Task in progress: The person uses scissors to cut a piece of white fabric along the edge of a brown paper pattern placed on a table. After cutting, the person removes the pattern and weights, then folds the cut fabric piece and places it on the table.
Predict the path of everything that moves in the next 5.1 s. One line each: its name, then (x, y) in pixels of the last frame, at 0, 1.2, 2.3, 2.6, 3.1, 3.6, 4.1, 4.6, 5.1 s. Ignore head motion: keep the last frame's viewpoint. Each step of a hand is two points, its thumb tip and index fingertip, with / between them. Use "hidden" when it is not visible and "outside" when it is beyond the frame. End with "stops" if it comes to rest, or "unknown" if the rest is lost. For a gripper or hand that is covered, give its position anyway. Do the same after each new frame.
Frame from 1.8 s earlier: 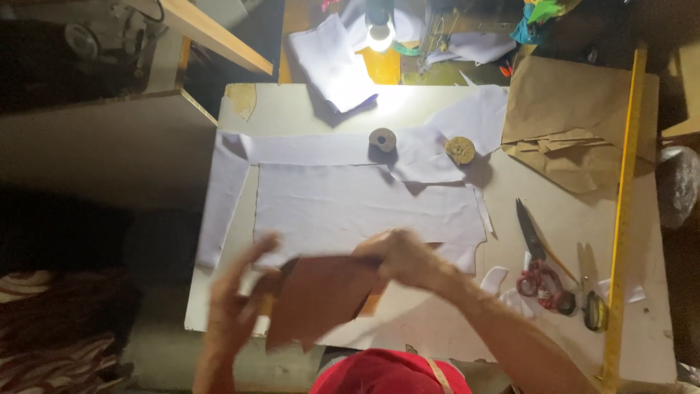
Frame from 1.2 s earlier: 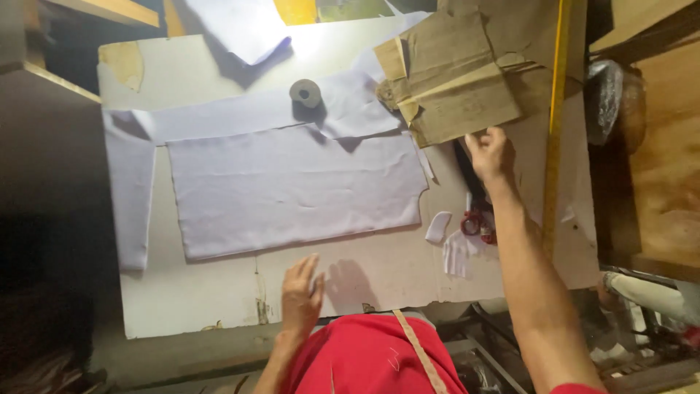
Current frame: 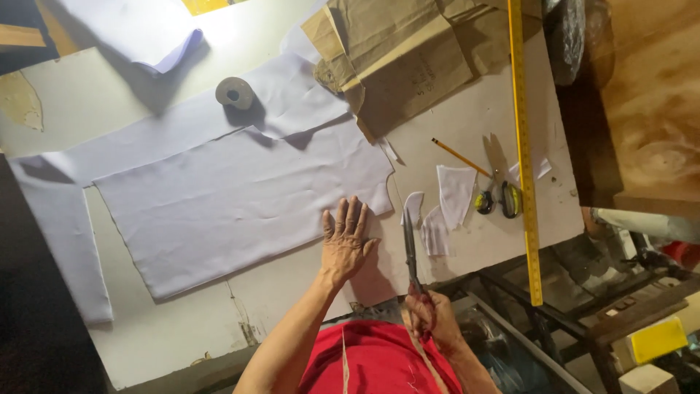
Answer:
red-handled scissors: (413, 274) (392, 268) (442, 178) (386, 211) stops
loose white fabric piece: (137, 31) (137, 31) (137, 31) (137, 31) (119, 4) (118, 65) (257, 247) (245, 246) (304, 232)
left hand: (377, 240)/(367, 206) (378, 240)/(367, 206) (252, 294)/(213, 293) (241, 295)/(204, 299) unknown
right hand: (405, 296)/(416, 314) (377, 287)/(389, 298) (424, 199)/(432, 178) (278, 188)/(276, 170) (144, 80)/(132, 30) (162, 134)/(151, 92) (304, 277)/(303, 269) (281, 293)/(245, 268) (342, 220)/(345, 212)

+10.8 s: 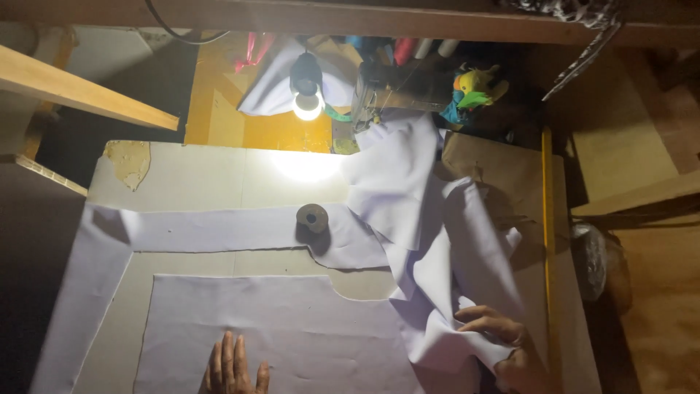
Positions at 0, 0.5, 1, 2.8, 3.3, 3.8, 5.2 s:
loose white fabric piece: (421, 241) (413, 259) (411, 234) hidden hidden hidden (378, 163)
loose white fabric piece: (287, 82) (287, 82) (287, 82) (279, 86) (268, 120) (255, 161) (206, 325)
left hand: (265, 362)/(240, 337) (358, 319)/(371, 317) (424, 322)/(426, 304) (217, 335)/(195, 316) (203, 338)/(183, 318) (211, 344)/(181, 324) (194, 365)/(202, 345)

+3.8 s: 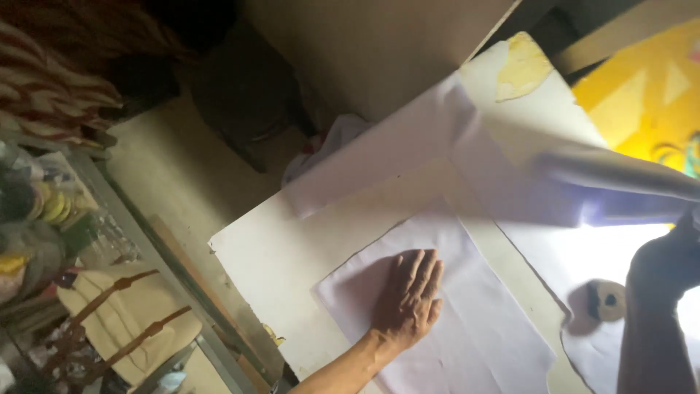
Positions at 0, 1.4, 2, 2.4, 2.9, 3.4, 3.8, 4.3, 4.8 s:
loose white fabric piece: (629, 192) (596, 386) outside (501, 393) (494, 386) outside outside outside outside
left hand: (441, 301)/(440, 262) (457, 332)/(446, 302) (469, 331)/(465, 336) (528, 326)/(518, 293) (423, 368)/(435, 354) (383, 368)/(413, 354) (382, 352)/(401, 349) (415, 353)/(433, 367) outside
right hand: (693, 212)/(687, 213) outside outside outside outside outside outside outside outside

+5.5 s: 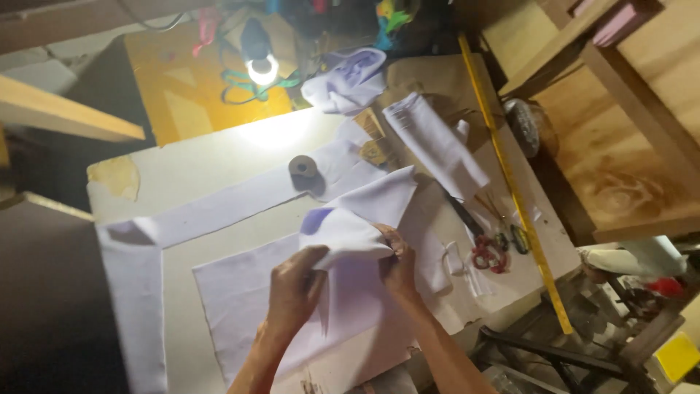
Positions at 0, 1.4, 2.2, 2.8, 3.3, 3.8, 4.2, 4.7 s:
brown paper pattern: (385, 142) (385, 142) (385, 142) (385, 142) (385, 142) (418, 133) (416, 134) (425, 137)
loose white fabric piece: (355, 232) (345, 163) stops
narrow folded white fabric: (435, 144) (435, 144) (458, 139) (504, 184) stops
left hand: (316, 271)/(327, 250) (353, 232)/(344, 205) (339, 292)/(329, 272) (350, 299)/(338, 279) (362, 294)/(351, 274) (367, 293)/(357, 274) (357, 304)/(347, 285) (333, 327)/(322, 311)
right hand: (379, 241)/(371, 227) (422, 191)/(432, 175) (492, 144)/(493, 136) (409, 155)/(420, 152) (406, 147)/(414, 147) (394, 139)/(391, 141) (390, 139)/(387, 142) (401, 142)/(403, 140)

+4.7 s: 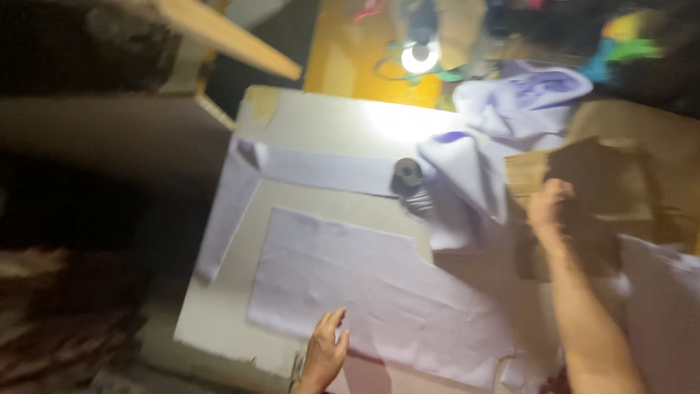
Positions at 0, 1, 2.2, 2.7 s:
brown paper pattern: (580, 208) (541, 226) stops
flat cut white fabric panel: (372, 301) (365, 288) (414, 272) (411, 276)
left hand: (345, 331)/(346, 310) (286, 226)/(289, 216) (302, 277)/(302, 278) (295, 286)/(300, 276)
right hand: (544, 196)/(548, 195) (463, 302)/(467, 290) (345, 354)/(372, 329) (353, 373)/(367, 361)

